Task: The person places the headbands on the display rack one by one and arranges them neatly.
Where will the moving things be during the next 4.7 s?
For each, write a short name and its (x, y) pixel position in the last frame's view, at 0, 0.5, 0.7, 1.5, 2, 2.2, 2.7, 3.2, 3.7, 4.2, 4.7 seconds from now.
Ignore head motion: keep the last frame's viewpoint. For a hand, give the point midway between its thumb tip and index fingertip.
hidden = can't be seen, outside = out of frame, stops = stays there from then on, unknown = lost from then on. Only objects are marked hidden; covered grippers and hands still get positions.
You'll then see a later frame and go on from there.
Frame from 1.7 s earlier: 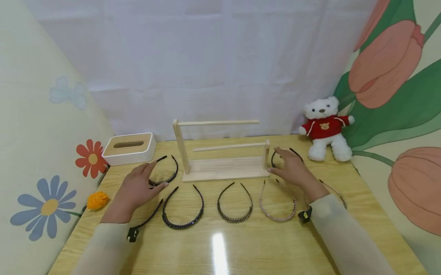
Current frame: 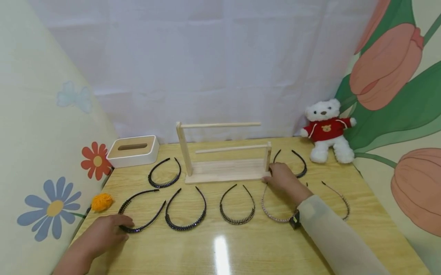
black toothed headband: (125, 225) (126, 219) (133, 210) (138, 183) (143, 162) (146, 154) (160, 129) (171, 120) (182, 125) (190, 130) (200, 135)
left hand: (119, 229) (122, 222) (124, 210) (126, 181) (134, 163) (139, 155) (149, 129) (157, 113) (169, 117) (176, 122) (184, 128)

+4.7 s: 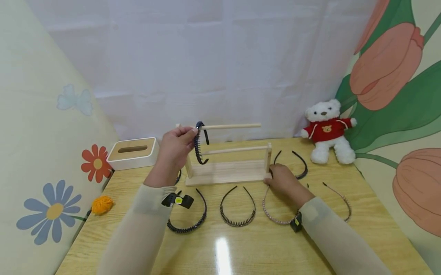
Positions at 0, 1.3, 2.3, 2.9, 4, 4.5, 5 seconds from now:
black toothed headband: (198, 137) (204, 136) (204, 137) (207, 136) (211, 134) stops
left hand: (184, 130) (191, 143) (195, 155) (197, 151) (196, 136) (196, 136) (190, 144)

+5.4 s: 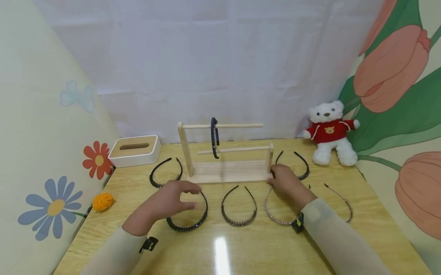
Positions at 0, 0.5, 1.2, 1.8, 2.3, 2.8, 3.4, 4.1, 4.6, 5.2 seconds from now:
black beaded toothed headband: (186, 228) (188, 228) (189, 224) (180, 190) (158, 169) (140, 119) (164, 100) (197, 126) (201, 131) (201, 131)
left hand: (186, 195) (179, 226) (174, 226) (168, 190) (146, 170) (127, 124) (151, 104) (182, 126) (187, 132) (188, 133)

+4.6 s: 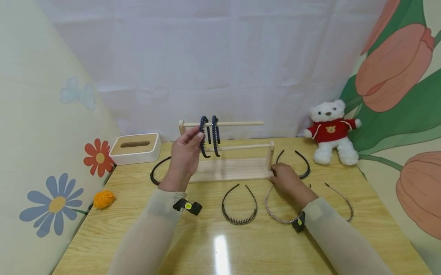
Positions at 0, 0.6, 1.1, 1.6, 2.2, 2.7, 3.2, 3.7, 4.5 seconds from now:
black ridged toothed headband: (154, 180) (154, 180) (154, 180) (154, 180) (154, 180) (166, 182) (168, 181) (160, 168) (146, 127)
left hand: (188, 130) (189, 131) (189, 132) (186, 134) (161, 171) (145, 180) (150, 185) (150, 165) (134, 130)

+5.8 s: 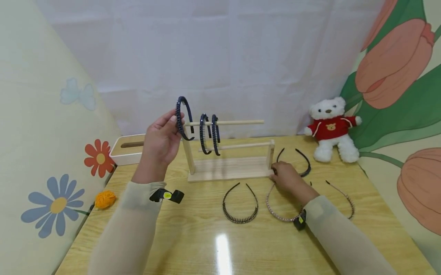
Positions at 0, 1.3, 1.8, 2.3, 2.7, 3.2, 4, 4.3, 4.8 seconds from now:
black ridged toothed headband: (179, 112) (191, 131) stops
left hand: (165, 113) (176, 131) (176, 132) (176, 132) (177, 131) (166, 146) (176, 173) stops

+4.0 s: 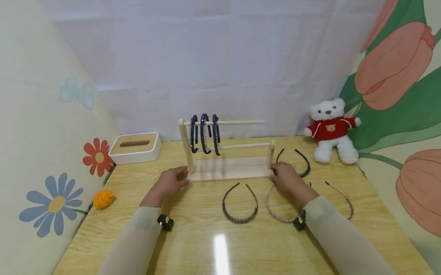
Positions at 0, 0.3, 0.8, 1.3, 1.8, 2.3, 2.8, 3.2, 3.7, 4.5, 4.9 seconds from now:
silver rhinestone toothed headband: (240, 221) (240, 221) (240, 221) (240, 221) (240, 221) (240, 221) (228, 232) (234, 195) (261, 166) (291, 116) (283, 119)
right hand: (255, 174) (255, 174) (255, 173) (258, 165) (240, 204) (237, 215) (226, 227) (228, 202) (250, 170) (277, 122) (270, 127)

